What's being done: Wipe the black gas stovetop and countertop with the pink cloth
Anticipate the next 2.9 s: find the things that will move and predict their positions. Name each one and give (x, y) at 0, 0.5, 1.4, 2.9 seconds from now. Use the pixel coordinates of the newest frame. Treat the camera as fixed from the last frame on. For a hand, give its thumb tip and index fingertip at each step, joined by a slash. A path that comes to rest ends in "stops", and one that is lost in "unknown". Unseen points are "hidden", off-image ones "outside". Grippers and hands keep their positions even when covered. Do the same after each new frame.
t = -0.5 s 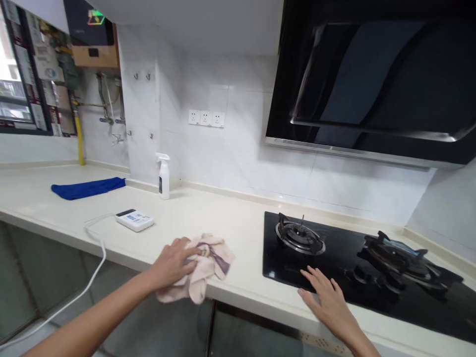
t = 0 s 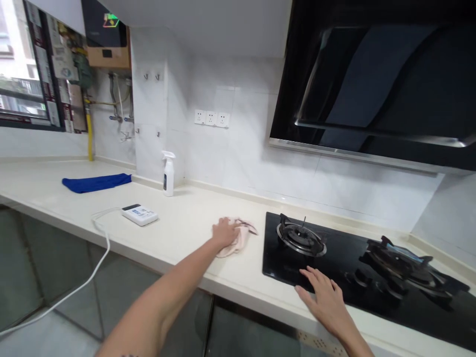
pink cloth: (236, 236) (267, 268) (259, 276) (267, 258)
left hand: (238, 230)/(235, 224) (271, 270)/(275, 266) (213, 242)/(214, 244) (217, 245)/(217, 244)
right hand: (298, 286)/(299, 273) (312, 276)/(305, 269) (262, 254)/(263, 244) (255, 258)/(254, 243)

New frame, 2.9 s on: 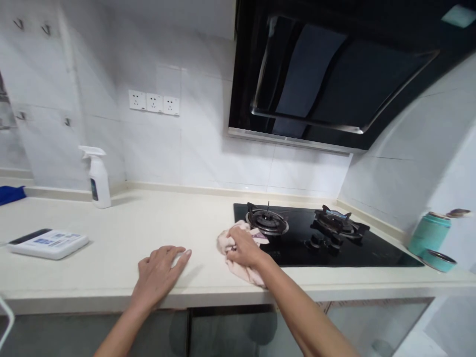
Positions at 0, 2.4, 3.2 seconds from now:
pink cloth: (242, 252) (366, 287) (297, 271)
right hand: (230, 256)/(227, 241) (359, 264)/(362, 261) (283, 267)/(287, 253)

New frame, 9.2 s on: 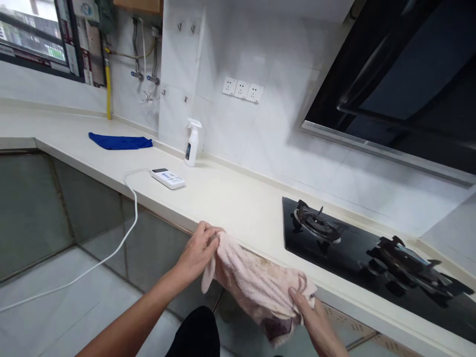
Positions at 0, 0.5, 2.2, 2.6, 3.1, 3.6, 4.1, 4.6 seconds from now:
pink cloth: (259, 285) (244, 250) (153, 213) (210, 237) (303, 281) (227, 245) (202, 226) (225, 216)
left hand: (218, 238)/(225, 235) (232, 224)/(231, 206) (153, 216)/(164, 197) (207, 243)/(219, 225) (306, 289)/(316, 280) (226, 247)/(236, 233) (209, 211)/(209, 200) (234, 185)/(226, 183)
right hand: (293, 286)/(289, 278) (283, 265)/(286, 264) unknown

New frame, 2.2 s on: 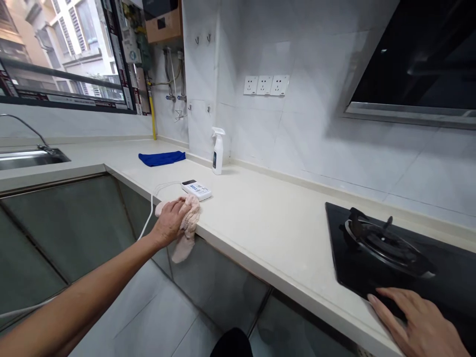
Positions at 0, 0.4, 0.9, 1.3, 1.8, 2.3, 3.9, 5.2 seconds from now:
pink cloth: (184, 224) (238, 253) (371, 331) (258, 265) (226, 244) (254, 229) (316, 207) (285, 199)
left hand: (184, 226)/(193, 207) (235, 259)/(247, 239) (377, 347)/(395, 335) (256, 267)/(267, 251) (233, 227)/(234, 212) (262, 194)/(252, 191) (329, 214)/(324, 203) (293, 196)/(292, 187)

